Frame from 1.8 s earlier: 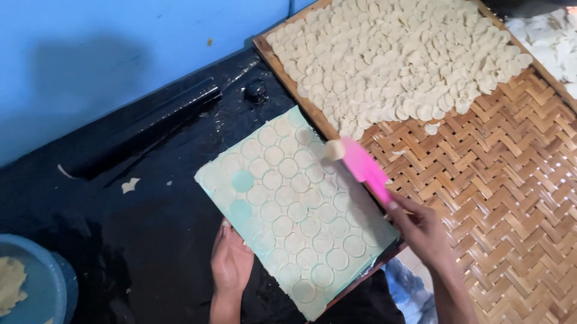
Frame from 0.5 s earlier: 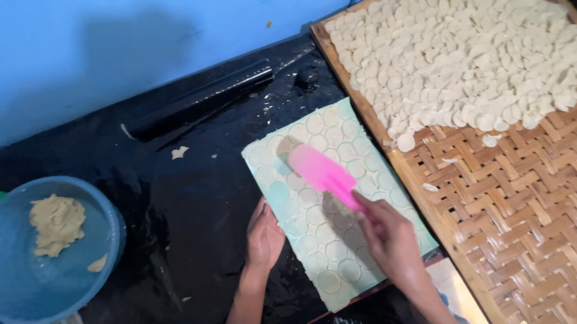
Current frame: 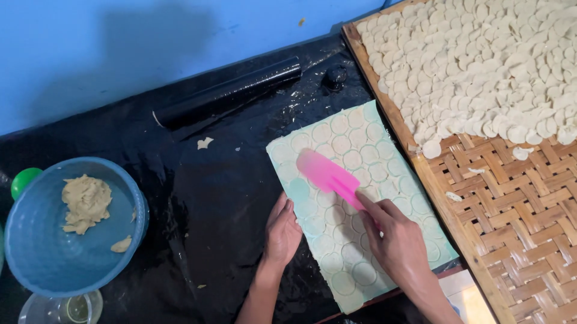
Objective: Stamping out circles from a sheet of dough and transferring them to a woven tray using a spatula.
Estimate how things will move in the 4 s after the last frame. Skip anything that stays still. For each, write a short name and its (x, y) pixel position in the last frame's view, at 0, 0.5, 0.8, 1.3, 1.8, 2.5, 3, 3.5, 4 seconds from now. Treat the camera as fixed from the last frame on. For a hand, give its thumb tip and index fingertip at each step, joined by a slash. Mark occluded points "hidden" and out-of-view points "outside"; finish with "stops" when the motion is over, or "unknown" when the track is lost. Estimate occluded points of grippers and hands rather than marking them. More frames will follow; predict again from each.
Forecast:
pink spatula: (333, 178) (325, 178) (324, 178) (332, 183) (482, 182) (458, 169) (331, 170) (333, 174) (332, 182)
dough circle: hidden (292, 169) (288, 169) (295, 170) (458, 152) hidden hidden hidden hidden
right hand: (363, 216)/(359, 193) (361, 210)/(353, 190) (361, 209)/(353, 188) (368, 215)/(359, 204) (493, 227)/(499, 214) (472, 216)/(479, 195) (360, 209)/(356, 186) (363, 213)/(359, 192) (367, 213)/(361, 193)

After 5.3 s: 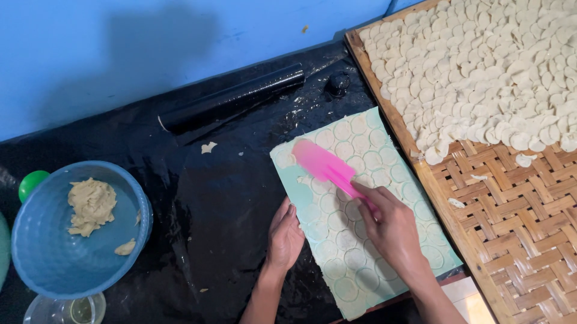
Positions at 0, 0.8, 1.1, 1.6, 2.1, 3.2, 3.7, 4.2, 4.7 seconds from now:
pink spatula: (328, 167) (323, 169) (322, 176) (473, 174) (499, 180) (356, 166) (352, 164) (349, 163) (342, 175)
dough circle: hidden (289, 159) (291, 166) (449, 150) hidden hidden hidden hidden hidden
dough circle: hidden hidden hidden (335, 143) (335, 143) hidden hidden (318, 150) (305, 158)
right hand: (358, 204)/(354, 184) (352, 203)/(351, 187) (356, 212)/(347, 198) (483, 222)/(485, 209) (503, 221)/(510, 208) (381, 209)/(379, 187) (378, 205)/(376, 184) (374, 203)/(370, 181) (373, 211)/(365, 196)

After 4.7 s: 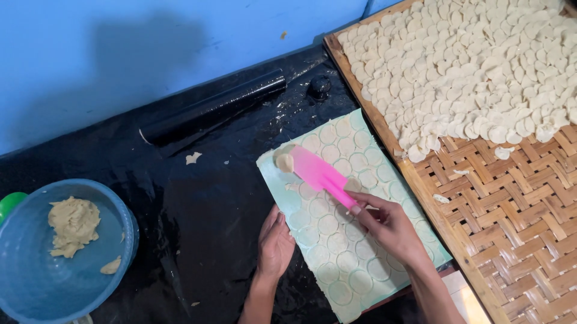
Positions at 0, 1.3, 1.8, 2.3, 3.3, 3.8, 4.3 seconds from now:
pink spatula: (323, 176) (490, 173) (373, 173) (361, 175) (347, 180) (439, 170) (489, 171)
dough circle: hidden (318, 164) (318, 164) (318, 164) (314, 166) (413, 141) hidden
right hand: (355, 210)/(347, 196) (494, 213)/(502, 196) (399, 216)/(400, 196) (387, 214)/(386, 194) (379, 214)/(372, 200) (452, 215)/(451, 201) (494, 210)/(504, 198)

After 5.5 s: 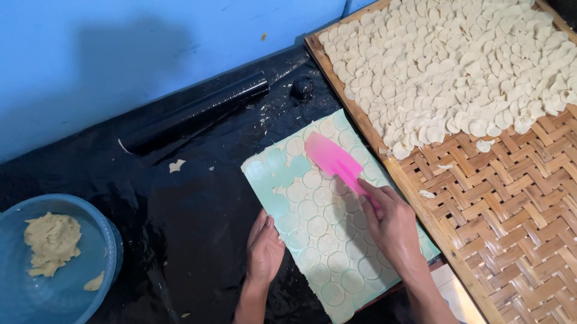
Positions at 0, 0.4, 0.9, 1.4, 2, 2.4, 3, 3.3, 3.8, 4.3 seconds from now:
pink spatula: (337, 163) (336, 163) (330, 162) (329, 164) (326, 172) (317, 179) (314, 189) (315, 193) (314, 196) (316, 176)
dough circle: hidden hidden (300, 145) (300, 145) (294, 155) (274, 170) stops
right hand: (362, 201)/(360, 181) (360, 201)/(358, 182) (353, 197)/(350, 179) (354, 200)/(352, 186) (359, 208)/(350, 196) (346, 211)/(340, 197) (352, 221)/(344, 201) (356, 223)/(345, 204) (355, 222)/(342, 204) (346, 205)/(345, 189)

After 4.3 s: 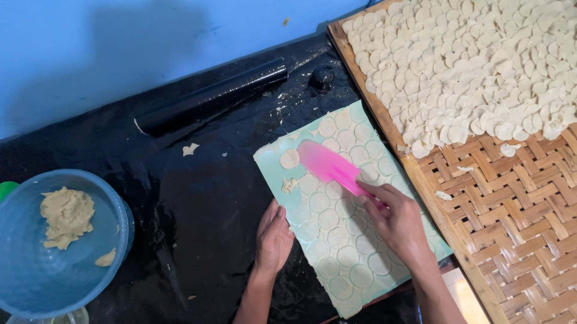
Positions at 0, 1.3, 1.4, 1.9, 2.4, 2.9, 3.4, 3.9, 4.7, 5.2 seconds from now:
pink spatula: (333, 167) (508, 168) (505, 168) (521, 171) (473, 201) (414, 191) (406, 191) (428, 187) (400, 203) (390, 202)
green mat with stamped dough sheet: (352, 206) (355, 210) (357, 216) (369, 223) (386, 217) (395, 224) (397, 226) (385, 224) (399, 226) (400, 225)
dough circle: (289, 159) (498, 130) (492, 132) hidden hidden hidden hidden hidden hidden hidden
dough circle: hidden (408, 158) (408, 158) (408, 158) (408, 158) (408, 158) (382, 168) (354, 185) stops
left hand: (281, 208)/(294, 185) (299, 224)/(300, 199) (301, 225)/(304, 202) (306, 228)/(309, 205) (336, 236)/(337, 218) (337, 243)/(337, 221) (340, 241)/(339, 217) (332, 244)/(328, 224) (343, 252)/(340, 223) (342, 250)/(339, 222)
right hand: (362, 200)/(362, 183) (510, 208)/(516, 200) (505, 207)/(513, 198) (520, 213)/(531, 196) (493, 253)/(499, 229) (436, 237)/(435, 214) (425, 230)/(426, 210) (451, 237)/(446, 219) (427, 246)/(424, 225) (415, 240)/(414, 220)

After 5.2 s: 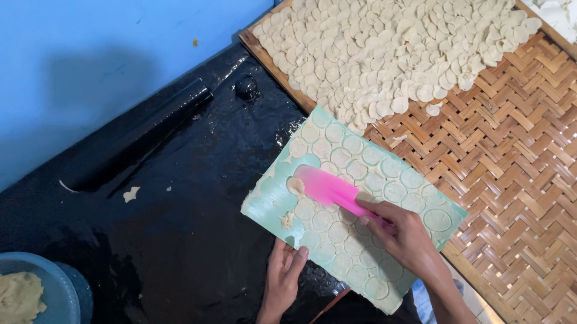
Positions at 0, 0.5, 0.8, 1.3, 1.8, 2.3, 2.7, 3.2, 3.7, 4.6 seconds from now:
pink spatula: (334, 191) (343, 186) (332, 194) (338, 186) (350, 193) (345, 195) (333, 198) (340, 184) (441, 142) (472, 138)
dough circle: (296, 186) (293, 185) (289, 187) (299, 188) (299, 188) (299, 188) (291, 193) (306, 171) (409, 114) hidden
right hand: (365, 221)/(360, 201) (376, 220)/(373, 199) (363, 223)/(358, 203) (370, 219)/(364, 204) (381, 223)/(381, 205) (379, 225)/(377, 208) (364, 225)/(362, 208) (372, 219)/(365, 204) (458, 184)/(459, 171) (485, 171)/(494, 160)

